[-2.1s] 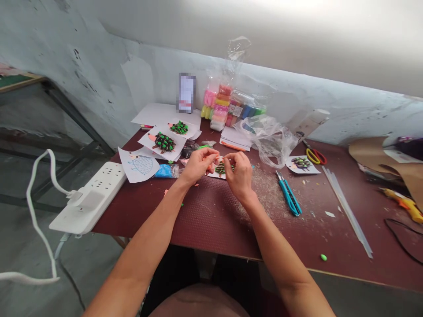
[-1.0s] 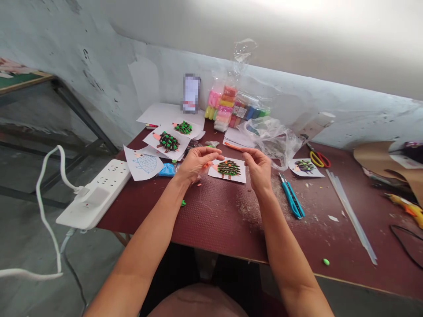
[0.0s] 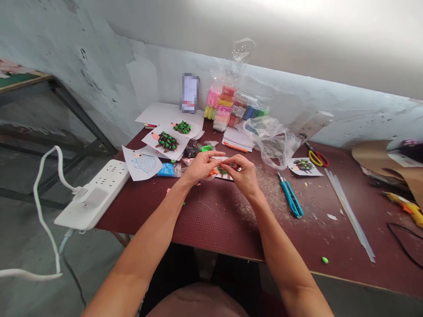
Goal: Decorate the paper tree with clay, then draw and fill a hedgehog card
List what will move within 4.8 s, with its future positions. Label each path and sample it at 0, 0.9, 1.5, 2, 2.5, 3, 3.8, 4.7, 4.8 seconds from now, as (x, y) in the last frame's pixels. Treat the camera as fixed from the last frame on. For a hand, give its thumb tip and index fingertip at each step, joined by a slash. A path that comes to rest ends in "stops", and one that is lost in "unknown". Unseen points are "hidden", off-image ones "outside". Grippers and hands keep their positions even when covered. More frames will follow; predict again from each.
orange clay lump: (213, 171) (211, 174) (210, 176) (211, 178) (211, 179) (211, 179) (211, 176) hidden hidden
left hand: (228, 160)/(227, 156) (214, 163)/(217, 165) (212, 165)/(216, 166) (212, 167)/(217, 169) (212, 167)/(217, 169) (212, 167)/(217, 169) (212, 165)/(216, 165) (207, 177)/(210, 170) (206, 177)/(211, 171)
right hand: (220, 163)/(221, 166) (232, 166)/(231, 167) (228, 167)/(226, 169) (227, 167)/(224, 169) (226, 166)/(224, 168) (227, 167)/(225, 169) (230, 167)/(226, 168) (249, 164)/(244, 163) (248, 164)/(243, 163)

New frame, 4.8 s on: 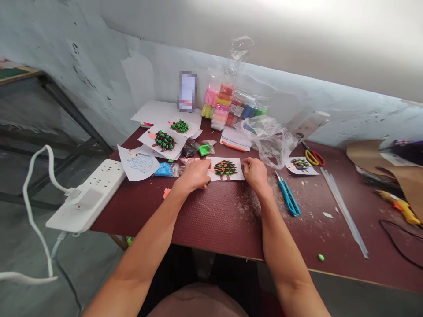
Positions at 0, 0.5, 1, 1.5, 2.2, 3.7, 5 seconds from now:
left hand: (205, 177)/(209, 170) (205, 176)/(210, 173) (210, 164)/(211, 166) (209, 151)/(214, 156) (217, 156)/(219, 156) (218, 155)/(216, 164) (212, 151)/(217, 155)
right hand: (246, 164)/(242, 162) (242, 161)/(238, 154) (242, 160)/(239, 160) (218, 167)/(218, 171) (214, 168)/(215, 169) (221, 162)/(221, 166) (210, 169)/(207, 169)

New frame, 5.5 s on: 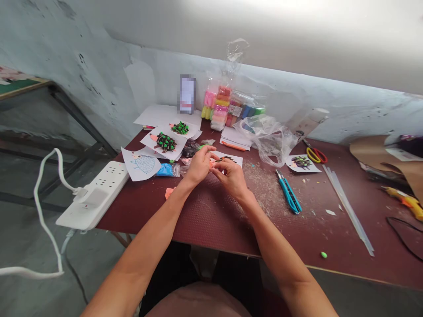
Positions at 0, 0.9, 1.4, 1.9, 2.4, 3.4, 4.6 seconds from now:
orange clay lump: (213, 161) (214, 164) (208, 173) (208, 167) (211, 171) (209, 173) hidden
left hand: (210, 153)/(216, 150) (214, 153)/(218, 151) (225, 153)/(218, 165) (223, 155)/(216, 163) (227, 152)/(218, 167) (216, 162)/(217, 167) (210, 166)/(214, 164)
right hand: (210, 168)/(209, 171) (210, 168)/(214, 172) (223, 156)/(221, 161) (224, 158)/(221, 158) (227, 156)/(227, 160) (230, 163)/(230, 163) (228, 168)/(226, 170)

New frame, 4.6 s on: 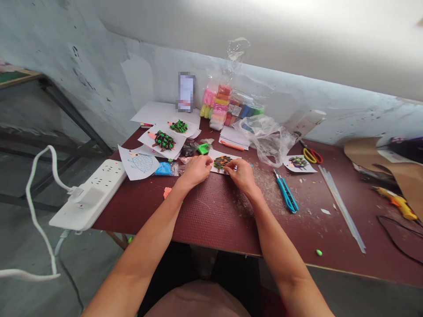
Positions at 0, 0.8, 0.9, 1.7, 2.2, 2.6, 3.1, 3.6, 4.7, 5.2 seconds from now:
orange clay lump: hidden hidden hidden hidden (209, 164) (212, 162) (215, 159) (219, 156) (218, 158) (217, 155)
left hand: (209, 165)/(212, 164) (210, 165)/(213, 164) (210, 165)/(213, 164) (211, 162)/(214, 163) (207, 150)/(213, 149) (210, 152)/(216, 152) (214, 150)/(218, 153) (222, 155)/(219, 155) (224, 155)/(221, 154) (224, 157)/(219, 152)
right hand: (227, 168)/(225, 169) (226, 167)/(224, 169) (226, 167)/(224, 169) (227, 165)/(226, 167) (211, 169)/(210, 172) (212, 166)/(207, 168) (209, 170)/(206, 172) (218, 162)/(216, 162) (220, 161)/(219, 165) (220, 160)/(219, 164)

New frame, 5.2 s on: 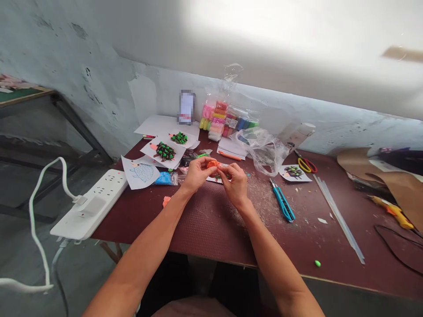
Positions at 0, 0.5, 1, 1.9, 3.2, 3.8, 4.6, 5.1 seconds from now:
orange clay lump: (213, 165) (206, 176) (209, 180) (209, 183) (209, 184) (204, 175) stops
left hand: (221, 167)/(216, 162) (218, 161)/(215, 165) (225, 168)/(222, 171) (226, 166)/(222, 174) (226, 169)/(217, 174) (215, 164)/(214, 161) (216, 158)/(210, 164) (217, 162)/(211, 162)
right hand: (217, 170)/(216, 173) (229, 162)/(225, 169) (218, 169)/(219, 172) (218, 170)/(218, 172) (223, 171)/(222, 173) (232, 167)/(230, 167) stops

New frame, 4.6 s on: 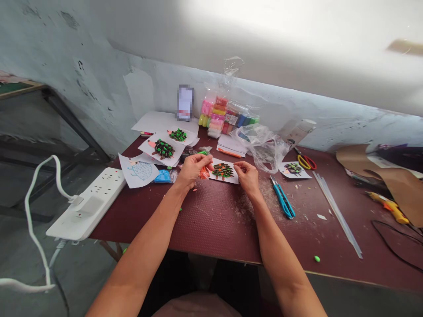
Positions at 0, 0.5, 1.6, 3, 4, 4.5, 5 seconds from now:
orange clay lump: (206, 172) (205, 173) (206, 173) (206, 173) (207, 180) (206, 180) (204, 180)
left hand: (217, 155)/(211, 162) (218, 159)/(212, 159) (220, 161)/(213, 162) (221, 161)/(213, 163) (227, 165)/(217, 173) (223, 163)/(222, 169) (218, 164)/(217, 166)
right hand: (234, 165)/(232, 167) (232, 165)/(230, 167) (228, 169)/(227, 170) (230, 171)/(225, 168) (217, 169)/(219, 168) (229, 163)/(225, 165) (232, 170)/(232, 171)

